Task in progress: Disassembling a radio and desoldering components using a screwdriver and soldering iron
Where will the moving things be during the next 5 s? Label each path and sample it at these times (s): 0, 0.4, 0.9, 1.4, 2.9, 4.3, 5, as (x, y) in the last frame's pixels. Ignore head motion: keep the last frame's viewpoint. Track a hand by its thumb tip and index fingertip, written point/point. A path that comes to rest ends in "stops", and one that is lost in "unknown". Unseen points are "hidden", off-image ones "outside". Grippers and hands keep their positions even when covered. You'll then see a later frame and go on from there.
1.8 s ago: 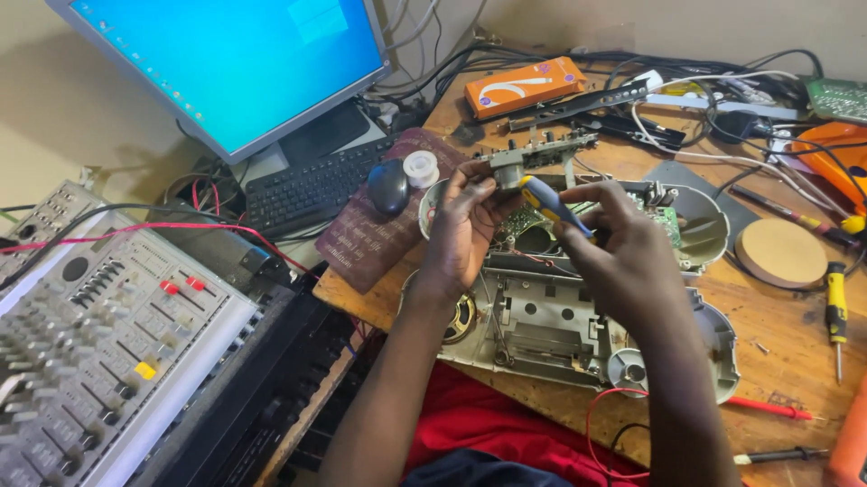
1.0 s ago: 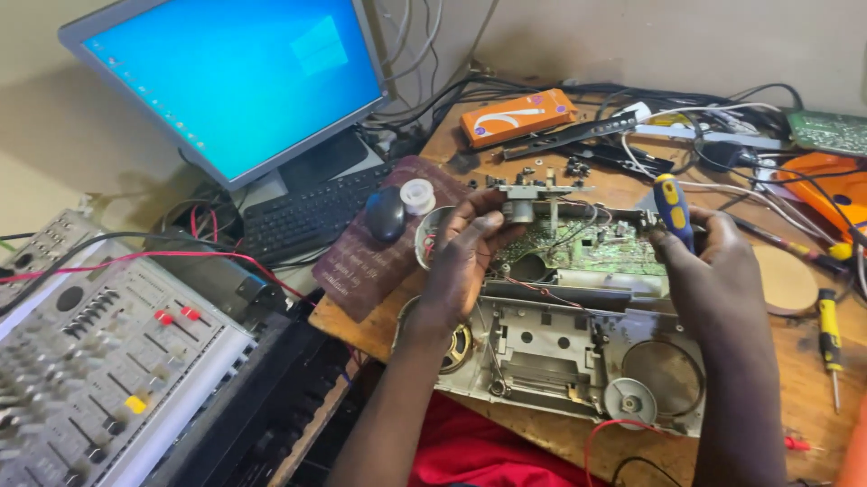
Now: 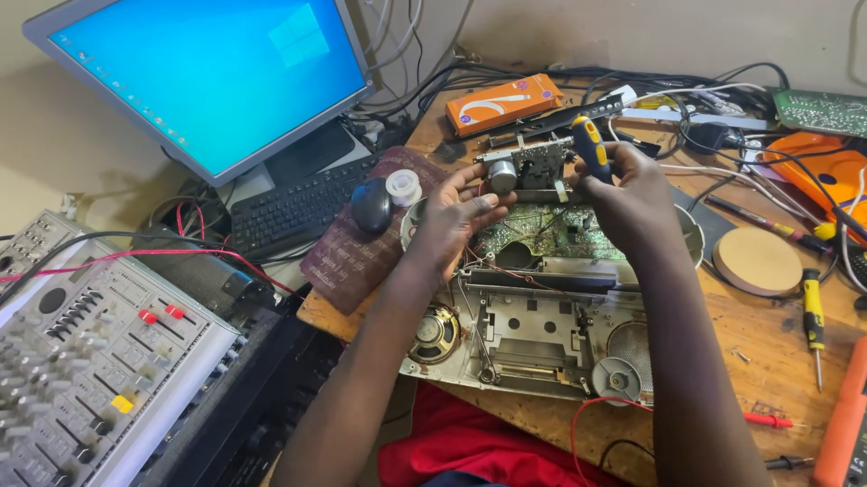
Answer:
blue and yellow screwdriver: (592, 149) (590, 155) (594, 161) (621, 172) (547, 362) stops
thin red and black wire: (499, 271) (499, 271) (475, 254) (471, 255) (485, 263) (568, 259) (572, 262)
left hand: (497, 194)/(489, 166) (488, 198)/(485, 169) (486, 189)/(499, 174) (483, 186)/(499, 179) (501, 194)/(509, 196) (496, 203)/(495, 202) (502, 205)/(499, 204)
right hand: (578, 184)/(580, 158) (576, 183)/(578, 170) (578, 190)/(582, 181) (606, 205)/(611, 193) (611, 320)/(608, 286) outside outside

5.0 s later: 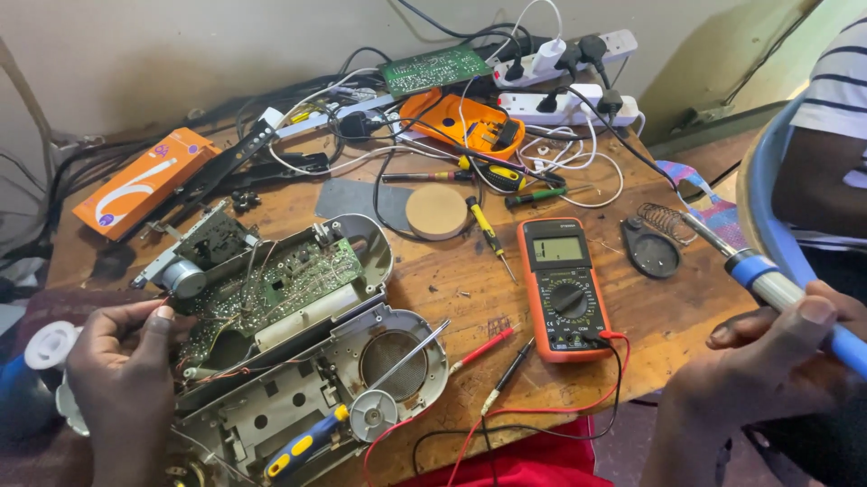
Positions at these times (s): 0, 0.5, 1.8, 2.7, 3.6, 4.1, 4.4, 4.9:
blue-handled soldering iron: (775, 287) (505, 277) (219, 368) (219, 365) (216, 368) (217, 370) (219, 369) (255, 274)
thin red and black wire: (190, 373) (191, 374) (180, 390) (177, 393) (177, 395) (173, 396) (176, 395) (181, 391)
left hand: (164, 309)/(161, 309) (159, 309)/(162, 305) (126, 324)/(149, 330) (125, 325)/(145, 333) (126, 327)/(146, 331) (119, 331)/(144, 335) (119, 329)/(138, 336) (120, 326)/(131, 333)
right hand: (823, 304)/(796, 303) (531, 286)/(531, 273) (202, 373)/(227, 361) (208, 369)/(231, 360) (204, 376)/(226, 364) (203, 380)/(227, 367) (209, 377)/(228, 367) (244, 293)/(250, 257)

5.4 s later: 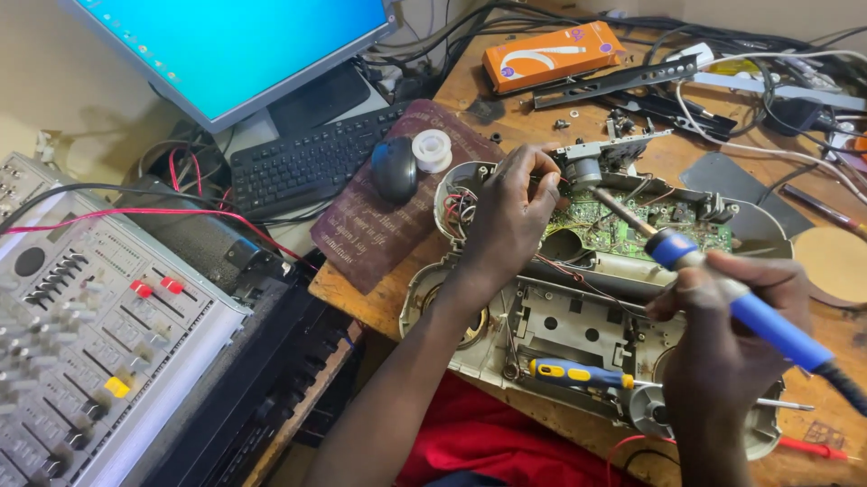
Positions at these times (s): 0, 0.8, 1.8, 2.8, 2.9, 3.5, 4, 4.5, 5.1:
blue-handled soldering iron: (704, 275) (660, 273) (654, 273) (649, 274) (650, 274) (651, 274) (663, 280) (637, 276) (636, 274)
left hand: (551, 178)/(550, 183) (550, 178)/(551, 182) (551, 179)/(552, 182) (551, 178)/(551, 183) (552, 179)/(552, 184) (550, 176)/(549, 183) (562, 162)/(559, 169) stops
right hand: (692, 270)/(717, 267) (642, 273)/(669, 264) (634, 273)/(661, 265) (629, 274)/(654, 266) (632, 273)/(656, 267) (630, 283)/(649, 268) (660, 283)/(672, 281) (623, 292)/(642, 283) (625, 286)/(643, 278)

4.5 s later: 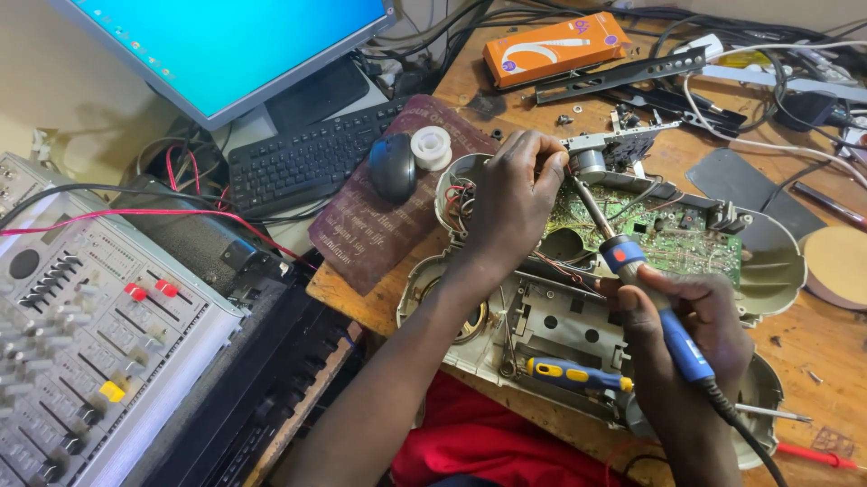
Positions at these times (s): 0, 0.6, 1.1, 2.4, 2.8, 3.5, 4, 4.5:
blue-handled soldering iron: (641, 279) (637, 275) (632, 275) (644, 273) (661, 293) outside outside outside
thin red and black wire: (539, 256) (539, 254) (537, 252) (539, 253) (540, 253) (557, 245) (590, 270) (568, 266)
left hand: (561, 156)/(556, 162) (560, 155)/(557, 163) (559, 155)/(556, 163) (558, 153)/(557, 164) (553, 154)/(554, 165) (564, 168)/(567, 171) (597, 229)/(599, 228) (575, 224)/(575, 218)
right hand: (626, 295)/(646, 286) (629, 289)/(648, 280) (629, 289)/(649, 278) (637, 272)/(655, 270) (657, 292)/(669, 286) unknown

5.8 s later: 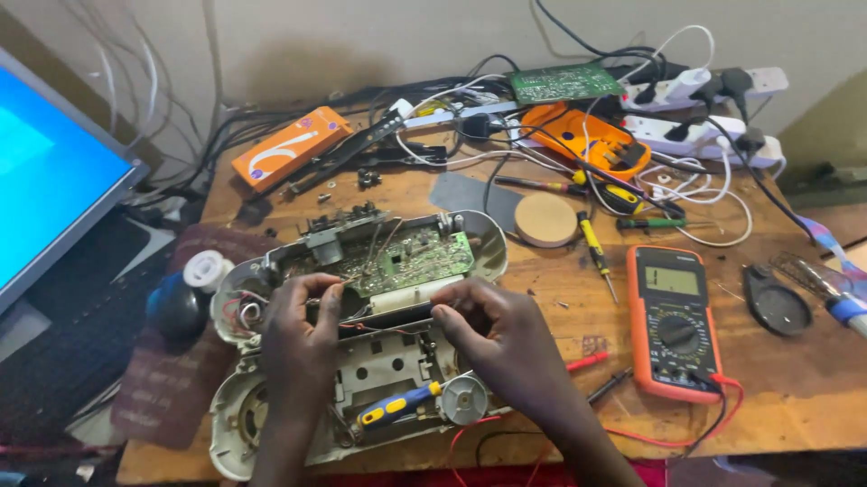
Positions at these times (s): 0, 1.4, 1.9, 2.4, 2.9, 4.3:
thin red and black wire: (355, 323) (300, 297) (302, 314) (290, 312) (301, 295) (303, 291)
left hand: (335, 291)/(337, 286) (285, 308)/(271, 288) (290, 319)/(255, 286) (288, 308)/(261, 286) (300, 300)/(305, 288) (293, 296)/(296, 299)
right hand: (439, 310)/(433, 310) (319, 281)/(314, 280) (311, 325)/(309, 308) (298, 319)/(290, 306) (311, 293)/(310, 287) (306, 298)/(303, 291)

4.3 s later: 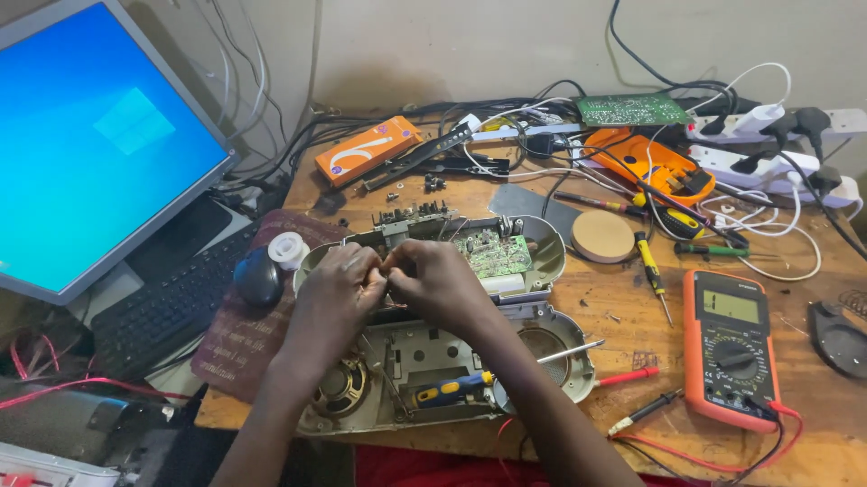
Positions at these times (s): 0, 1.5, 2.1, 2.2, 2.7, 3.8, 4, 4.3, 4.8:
left hand: (375, 275)/(376, 279) (372, 278)/(367, 295) (364, 274)/(377, 273) (368, 274)/(376, 270) (371, 270)/(375, 276) (370, 279)/(372, 297) (372, 277)/(374, 297) (363, 279)/(367, 262) (368, 265)/(370, 262)
right hand: (387, 277)/(383, 273) (382, 273)/(376, 271) (385, 265)/(380, 261) (387, 265)/(380, 261) (391, 261)/(380, 261) (396, 272)/(385, 269) (396, 271)/(386, 264) (394, 262)/(383, 261) (384, 259)/(380, 261)

